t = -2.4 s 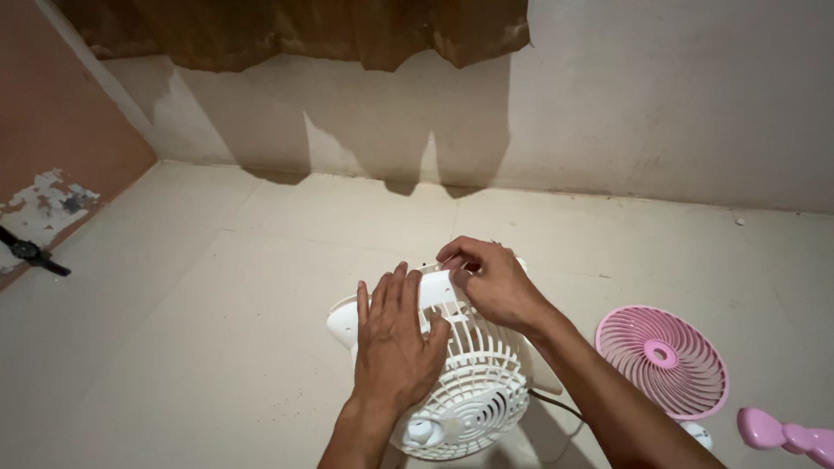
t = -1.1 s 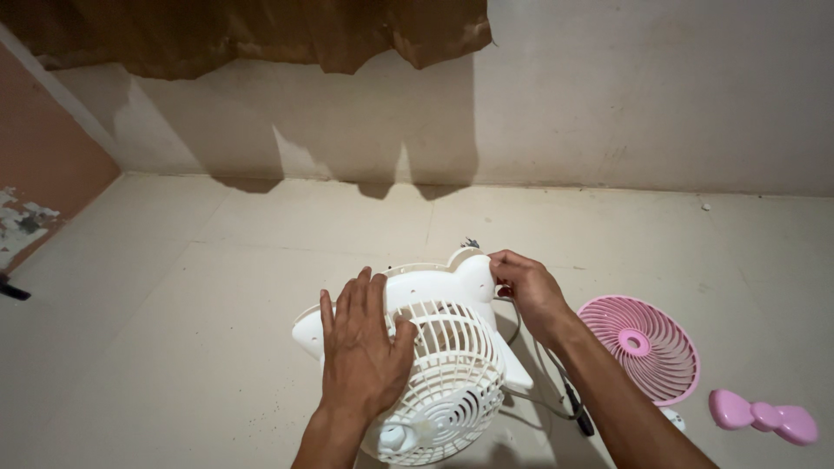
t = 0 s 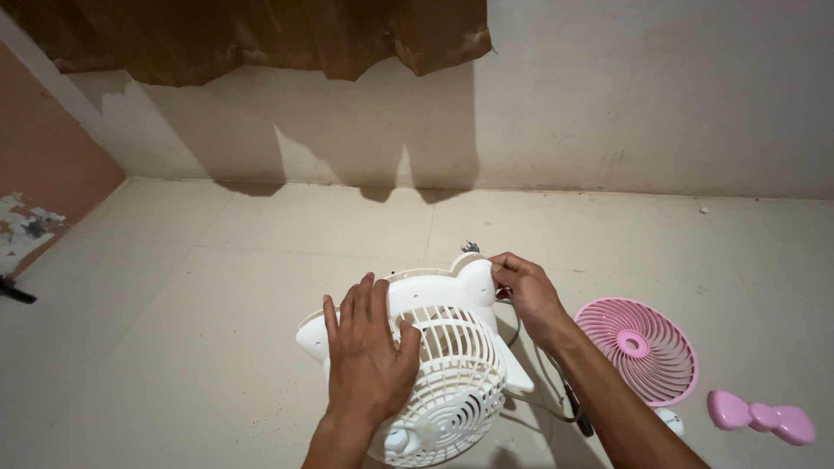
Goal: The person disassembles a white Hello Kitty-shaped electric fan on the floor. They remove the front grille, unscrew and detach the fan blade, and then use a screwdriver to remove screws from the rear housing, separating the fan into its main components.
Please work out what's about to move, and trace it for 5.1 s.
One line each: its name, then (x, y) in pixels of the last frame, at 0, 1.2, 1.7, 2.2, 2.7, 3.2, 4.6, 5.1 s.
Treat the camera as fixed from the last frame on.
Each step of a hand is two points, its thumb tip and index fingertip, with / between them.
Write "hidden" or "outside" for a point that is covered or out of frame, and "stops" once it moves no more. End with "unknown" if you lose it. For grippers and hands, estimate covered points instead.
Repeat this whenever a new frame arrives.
white Hello Kitty fan: (420, 363) (430, 372) (433, 363) (436, 358) (434, 355) (440, 363) (441, 358) (437, 354)
left hand: (407, 327)/(381, 286) (425, 337)/(403, 304) (445, 355)/(434, 324) (455, 365)/(449, 345) (457, 359)/(451, 346) (514, 410)/(506, 386) (486, 403)/(485, 382) (462, 399)/(472, 371)
right hand: (495, 267)/(480, 277) (527, 288)/(509, 294) (542, 319)/(516, 326) (532, 328)/(510, 326) (531, 324)/(507, 324) (552, 350)/(530, 342) (561, 332)/(537, 329) (550, 331)/(532, 324)

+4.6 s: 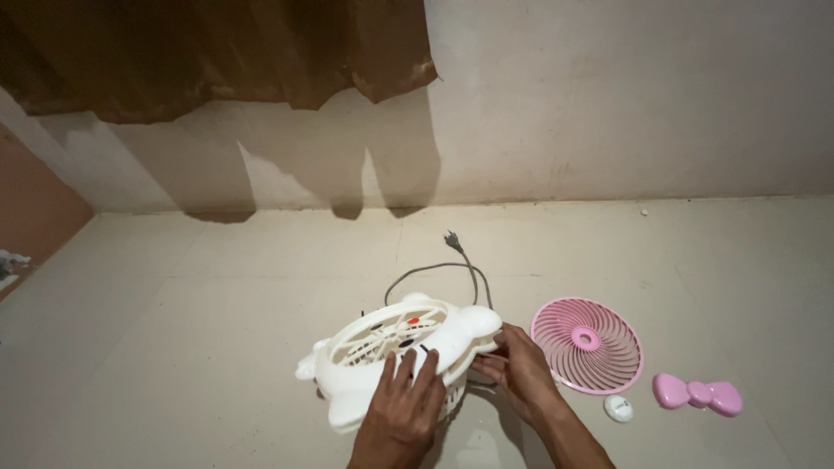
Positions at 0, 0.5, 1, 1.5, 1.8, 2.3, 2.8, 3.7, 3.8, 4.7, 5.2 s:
white Hello Kitty fan: (397, 362) (394, 358) (379, 348) (370, 340) (367, 340) (359, 346) (364, 347) (361, 321) (362, 330) (377, 357) (378, 364)
black-handled screwdriver: (532, 411) (532, 411) (532, 411) (520, 384) (520, 390) (477, 323) (460, 345) (441, 306) (433, 312) (365, 370) (364, 374)
left hand: (437, 399)/(435, 379) (417, 397)/(424, 371) (374, 361)/(372, 344) (354, 344)/(357, 329) (354, 343)/(356, 327) (342, 349)/(344, 327) (340, 351)/(338, 337) (290, 333)/(282, 327) (289, 345)/(284, 336) (305, 391)/(302, 383) (329, 329)/(322, 321)
right hand: (505, 330)/(486, 329) (495, 330)/(482, 325) (494, 314)/(478, 311) (535, 389)/(537, 395) (531, 401)/(535, 403) (472, 331)/(478, 323) (450, 354)/(455, 351) (442, 310)/(452, 319) (433, 313)/(444, 320) (383, 374)/(395, 368) (378, 378)/(384, 369)

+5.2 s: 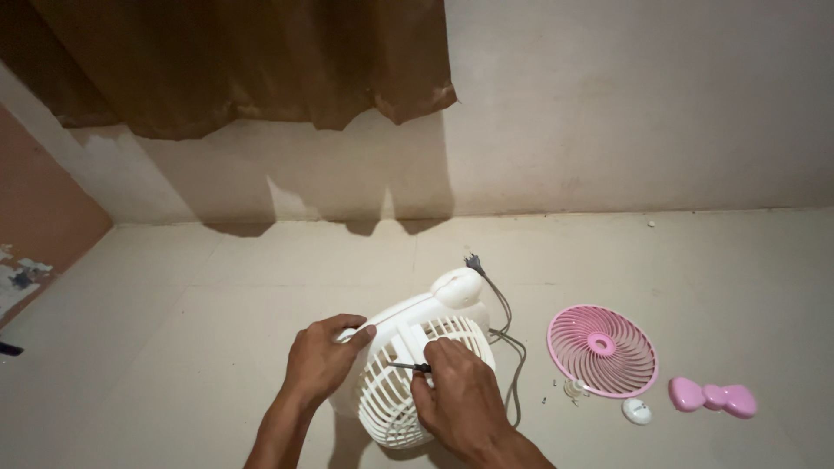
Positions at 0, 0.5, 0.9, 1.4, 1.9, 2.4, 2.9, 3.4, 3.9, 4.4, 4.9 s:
white Hello Kitty fan: (417, 365) (418, 357) (419, 356) (419, 355) (417, 354) (418, 354) (418, 357) (418, 355) (419, 361) (414, 382) (405, 386)
black-handled screwdriver: (420, 367) (427, 366) (436, 367) (440, 375) (518, 351) (510, 335) (538, 375) (528, 396) (512, 429) stops
left hand: (369, 332)/(359, 326) (363, 310)/(351, 319) (361, 309)/(349, 319) (363, 309)/(335, 317) (364, 309)/(335, 318) (368, 309)/(337, 315) (368, 311)/(339, 318) (367, 311)/(340, 320) (372, 324)/(326, 325) (355, 381)/(314, 365) (339, 409)/(303, 393)
right hand: (421, 377)/(427, 368) (421, 376)/(429, 365) (419, 375)/(428, 361) (421, 384)/(431, 363) (513, 352)/(506, 355) (498, 339)/(496, 341) (527, 382)/(534, 381) (531, 396)/(543, 395) (496, 306)/(486, 316) (497, 321)/(483, 327) (474, 344)/(469, 346)

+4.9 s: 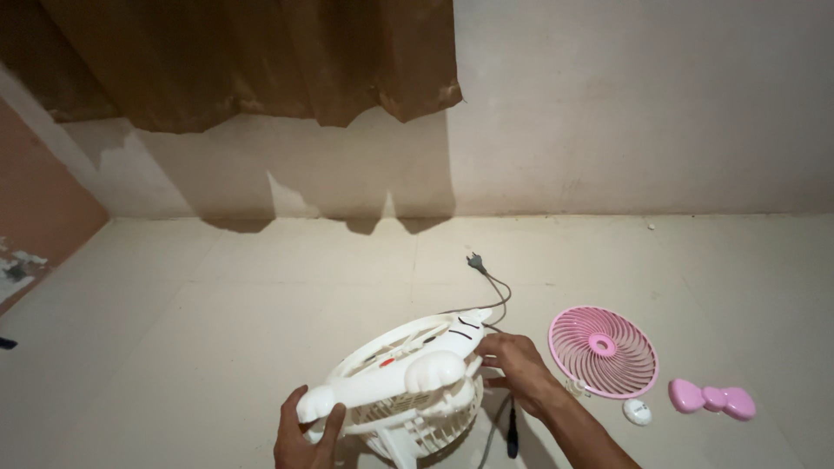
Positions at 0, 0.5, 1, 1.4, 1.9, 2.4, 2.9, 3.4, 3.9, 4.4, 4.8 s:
white Hello Kitty fan: (407, 388) (408, 358) (426, 361) (435, 357) (435, 353) (435, 347) (448, 338) (440, 340) (415, 346) (380, 343) (360, 339)
black-handled screwdriver: (512, 435) (512, 435) (512, 435) (512, 435) (512, 435) (512, 435) (512, 435) (521, 434) (542, 411) (501, 371) (462, 355)
left hand: (338, 411)/(302, 394) (342, 414)/(327, 399) (369, 405)/(367, 398) (390, 407)/(379, 388) (387, 375)/(368, 356) (515, 357)/(439, 305) (481, 352)/(446, 308) (462, 357)/(430, 312) (415, 369)/(384, 321) (349, 341)/(348, 307) (315, 323)/(321, 318)
right hand: (477, 347)/(471, 349) (474, 347)/(478, 304) (479, 358)/(487, 307) (491, 375)/(494, 318) (490, 382)/(498, 321) (484, 411)/(492, 355) (503, 430)/(498, 396) (505, 456)/(509, 434) (533, 423)/(532, 412) (506, 376)/(503, 370) (477, 362)/(473, 357)

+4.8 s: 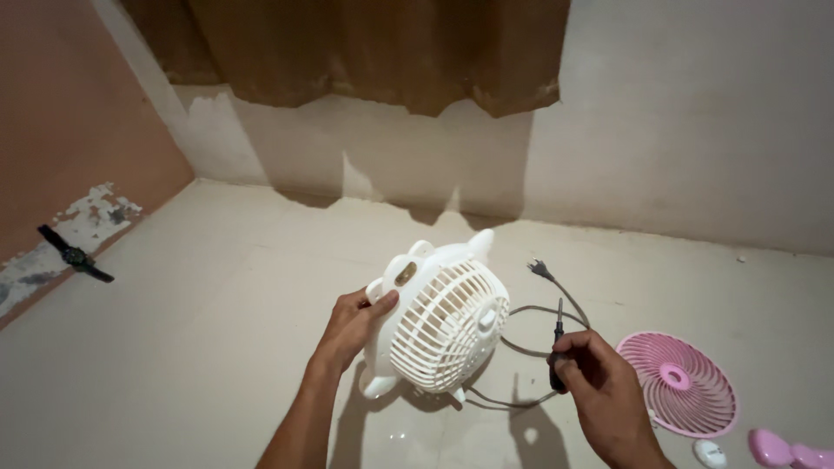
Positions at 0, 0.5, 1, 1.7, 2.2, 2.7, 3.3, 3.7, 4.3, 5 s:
white Hello Kitty fan: (437, 319) (414, 319) (433, 323) (426, 315) (428, 313) (430, 314) stops
black-handled screwdriver: (558, 352) (467, 340) (427, 345) (369, 307) (370, 304) (365, 301) (378, 305) (380, 305) (366, 302) (371, 304)
left hand: (398, 295)/(400, 292) (364, 319)/(372, 320) (379, 317)/(388, 317) (372, 310)/(380, 300) (375, 314)/(384, 305) (374, 319)/(385, 309) (378, 320)/(387, 312) stops
right hand: (560, 363)/(555, 358) (486, 357)/(488, 355) (464, 368)/(457, 366) (390, 319)/(398, 314) (387, 313)/(394, 322) (387, 318)/(393, 324) (396, 312)/(394, 326) (393, 308)/(394, 318) (382, 317)/(394, 321) (384, 312)/(391, 319)

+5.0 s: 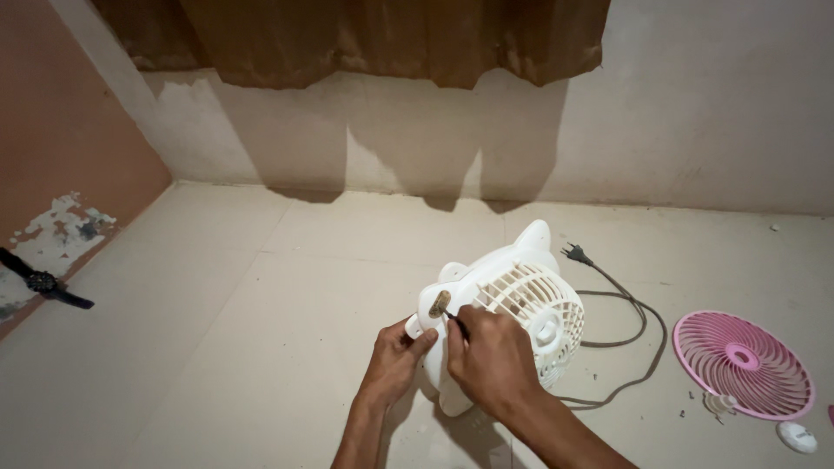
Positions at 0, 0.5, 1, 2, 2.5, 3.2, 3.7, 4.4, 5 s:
left hand: (436, 333)/(440, 325) (435, 333)/(437, 320) (435, 334)/(432, 318) (433, 330)/(432, 316) (432, 329)/(430, 313) (430, 327)/(428, 310) (432, 326)/(429, 309) (434, 326)/(431, 310) (432, 326)/(427, 291)
right hand: (452, 326)/(460, 332) (462, 312)/(462, 335) (448, 328)/(453, 326) (452, 315)/(460, 326) (451, 313)/(458, 327) (447, 317)/(451, 315) (450, 315)/(449, 308) (460, 323)/(462, 314) (458, 328)/(461, 310)

